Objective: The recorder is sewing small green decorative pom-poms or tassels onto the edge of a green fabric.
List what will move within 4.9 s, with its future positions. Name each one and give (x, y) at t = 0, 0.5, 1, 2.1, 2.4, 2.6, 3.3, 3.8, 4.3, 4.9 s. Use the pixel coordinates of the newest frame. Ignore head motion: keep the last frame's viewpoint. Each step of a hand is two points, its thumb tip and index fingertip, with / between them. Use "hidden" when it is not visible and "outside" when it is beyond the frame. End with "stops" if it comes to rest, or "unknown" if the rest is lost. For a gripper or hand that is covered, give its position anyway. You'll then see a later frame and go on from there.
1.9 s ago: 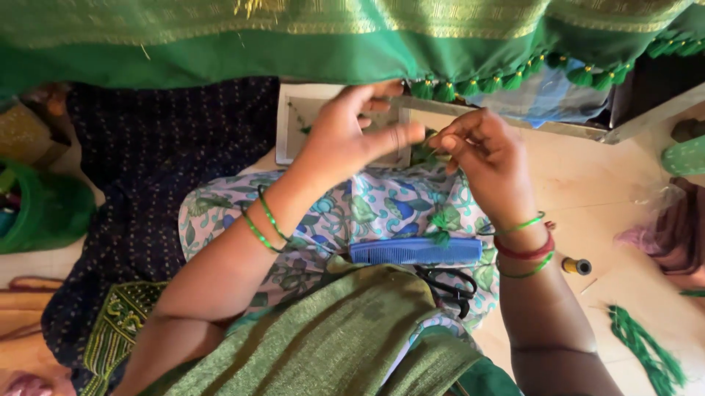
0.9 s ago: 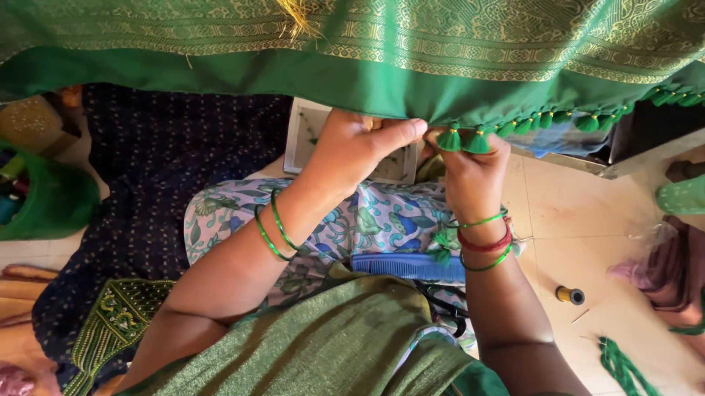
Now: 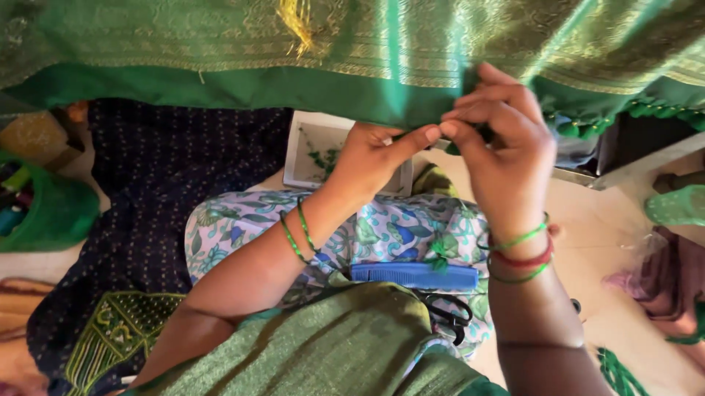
green saree with gold border: (352, 57) (362, 51) (372, 57) (368, 62) (372, 77) (378, 79) (324, 83) hidden hidden hidden
steel sewing needle: hidden (452, 122) (447, 117) hidden hidden hidden hidden hidden hidden (506, 263)
small green thread tassel: hidden (432, 137) (431, 138) (426, 125) (433, 130) (433, 118) (433, 118) hidden hidden hidden
small green thread tassel: (439, 255) (439, 255) (439, 255) (439, 255) (439, 255) (439, 255) (439, 255) (439, 255) (439, 255) (456, 259)
left hand: (430, 134)/(436, 130) (423, 122)/(412, 157) (419, 123)/(422, 146) (410, 125)/(415, 125) (411, 132)/(417, 126) (403, 137)/(404, 131) (350, 162)/(354, 151) (359, 175)/(365, 168) (355, 223)/(354, 223) (191, 371)/(220, 359)
right hand: (462, 116)/(472, 110) (470, 109)/(483, 115) (475, 97)/(481, 103) (541, 183)/(533, 179) (616, 172)/(607, 167) (660, 204)/(652, 195) (505, 282)/(521, 276) (530, 262)/(537, 254) (527, 243)/(526, 235) (479, 263)/(474, 259)

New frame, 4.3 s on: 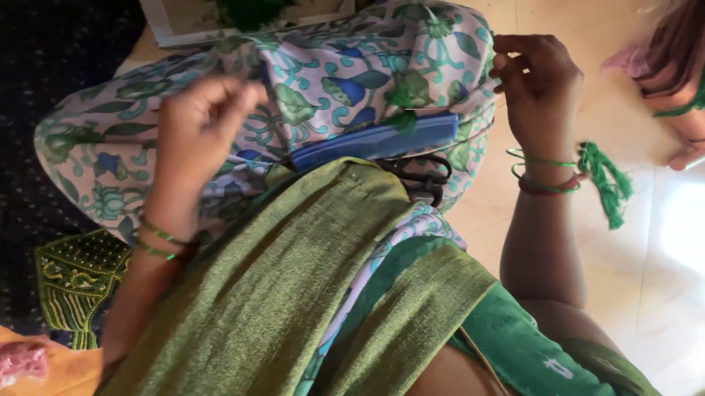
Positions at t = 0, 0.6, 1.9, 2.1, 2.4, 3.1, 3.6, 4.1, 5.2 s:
steel sewing needle: hidden (427, 103) (423, 84) (336, 111) (322, 117) (335, 133) (329, 148) (333, 183) (346, 134)
small green thread tassel: (404, 112) (410, 111) (396, 86) (306, 110) (292, 144) (311, 162) (324, 174) (335, 198) (337, 159)
left hand: (253, 100)/(255, 100) (63, 385)/(111, 347) (267, 164)/(272, 163) (279, 128)/(284, 107) (280, 110)/(313, 118) (313, 160)/(311, 149) (313, 171)/(319, 161) (315, 206)/(323, 195) outside
right hand: (503, 59)/(501, 46) (440, 105)/(433, 103) (436, 85)/(430, 79) (357, 108)/(350, 98) (338, 112)/(341, 78) (343, 132)/(339, 94) (334, 126)/(331, 121) (330, 163)/(321, 160) (352, 120)/(342, 116)

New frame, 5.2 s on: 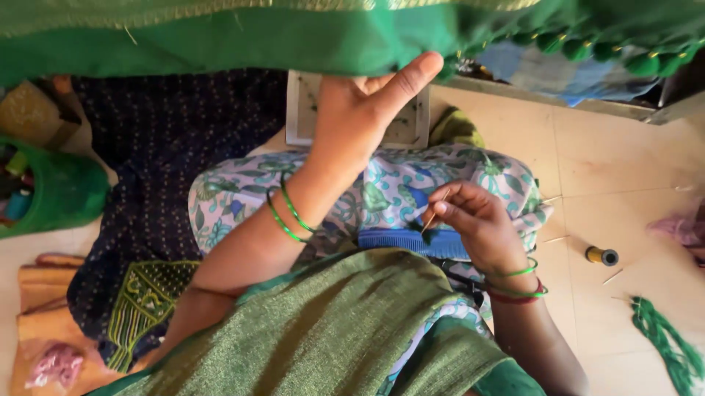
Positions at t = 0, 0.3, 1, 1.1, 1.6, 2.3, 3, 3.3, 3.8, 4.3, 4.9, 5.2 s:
green saree with gold border: (352, 33) (363, 28) (378, 32) (378, 30) (380, 29) (379, 23) (366, 17) (368, 17) (369, 18) (370, 20) (368, 15) (373, 13)
steel sewing needle: (434, 215) (441, 220) (435, 220) (435, 219) (435, 216) (444, 188) hidden hidden hidden hidden (459, 78) (470, 80)
small green thread tassel: (445, 70) (445, 70) (445, 70) (445, 70) (437, 87) (464, 91) stops
small green thread tassel: (423, 231) (433, 236) (428, 238) (429, 239) (429, 238) (440, 217) hidden hidden hidden hidden (464, 103) (464, 99)
left hand: (424, 70)/(418, 53) (412, 72)/(414, 73) (429, 51)/(416, 38) (434, 46)/(421, 34) (428, 65)/(418, 53) (424, 81)/(430, 76) (425, 102)/(432, 91) (429, 103)/(437, 94) (439, 103)/(432, 108) (441, 109)/(425, 111) (443, 109)/(430, 111) (445, 114)/(434, 118)
right hand: (441, 206)/(434, 201) (447, 210)/(439, 206) (437, 213)/(431, 209) (437, 213)/(430, 210) (434, 214)/(428, 210) (447, 186)/(447, 167) (441, 95)/(438, 92) (442, 91)/(440, 88) (466, 91)/(464, 70) (467, 86)/(465, 74) (493, 43)/(514, 45) (504, 83)/(518, 78)

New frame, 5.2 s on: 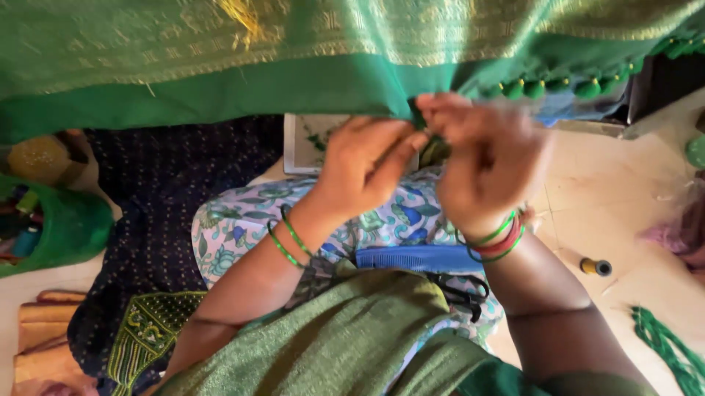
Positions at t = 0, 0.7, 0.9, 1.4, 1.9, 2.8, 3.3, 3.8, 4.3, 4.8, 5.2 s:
green saree with gold border: (347, 57) (353, 55) (353, 56) (342, 59) (338, 56) (333, 28) (330, 23) (324, 33) (334, 34) (347, 26) (329, 27)
steel sewing needle: (438, 110) (460, 114) (462, 107) hidden hidden hidden hidden hidden hidden hidden hidden
small green thread tassel: (429, 130) (428, 123) (433, 116) (404, 134) (383, 124) (407, 108) (407, 108) (407, 108) (389, 151) (402, 163) (385, 166)
left hand: (420, 141)/(410, 145) (412, 136)/(397, 139) (413, 139)/(401, 135) (390, 136)/(394, 134) (357, 127)/(350, 119) (189, 113)/(202, 135) (286, 111)/(279, 93) (402, 99)/(397, 88) (406, 125)/(406, 128) (411, 145)/(413, 143) (394, 141)/(398, 152)
right hand: (467, 112)/(478, 108) (501, 89)/(511, 97) (502, 100)/(517, 104) (484, 206)/(478, 212) (528, 244)/(527, 247) outside/(697, 68) (608, 86)/(603, 75) (535, 141)/(526, 144) outside/(565, 29) unknown

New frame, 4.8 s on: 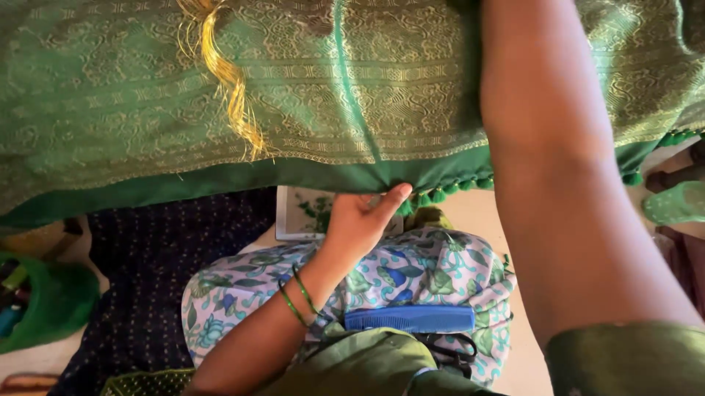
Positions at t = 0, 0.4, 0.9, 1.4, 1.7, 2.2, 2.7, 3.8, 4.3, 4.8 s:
green saree with gold border: (347, 97) (331, 96) (321, 106) (437, 155) (440, 156) (439, 140) (342, 118) (325, 120) (331, 113) (321, 107)
blue plastic comb: (409, 319) (409, 319) (409, 319) (409, 319) (374, 294) (387, 232) (398, 234) (362, 309) (372, 298) (372, 298)
small green thread tassel: (405, 206) (392, 208) (376, 211) (362, 214) (344, 210) (336, 202) (345, 200) (354, 193) (365, 188) (369, 187)
left hand: (404, 189)/(404, 187) (388, 187)/(391, 195) (382, 186)/(388, 185) (392, 171)/(390, 179) (383, 165)/(383, 159) (382, 156)/(383, 159) (382, 156)/(385, 165) (386, 169)/(389, 177) (384, 188)/(391, 188) (385, 166)/(391, 171)

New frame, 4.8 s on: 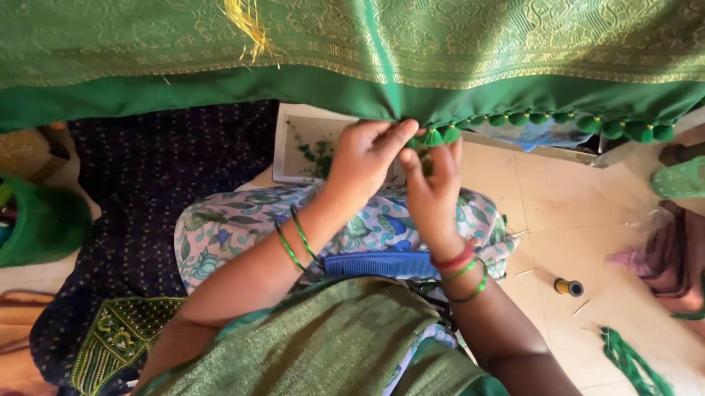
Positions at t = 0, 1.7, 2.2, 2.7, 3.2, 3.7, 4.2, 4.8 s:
green saree with gold border: (352, 57) (326, 41) (322, 42) (317, 47) (337, 61) (330, 66) (334, 69) (339, 75)
small green thread tassel: (414, 143) (422, 141) (423, 143) (419, 145) (400, 146) (391, 147) (403, 156) (393, 151)
gold thread strand: hidden hidden hidden hidden (406, 167) (428, 196) (406, 172) hidden
left hand: (414, 130)/(419, 137) (425, 127)/(426, 125) (428, 129)/(426, 126) (422, 129)/(427, 128) (390, 130)/(402, 133) (380, 127)/(391, 131) (398, 135)/(411, 140) (396, 132)/(404, 136)
right hand: (412, 148)/(418, 140) outside unknown

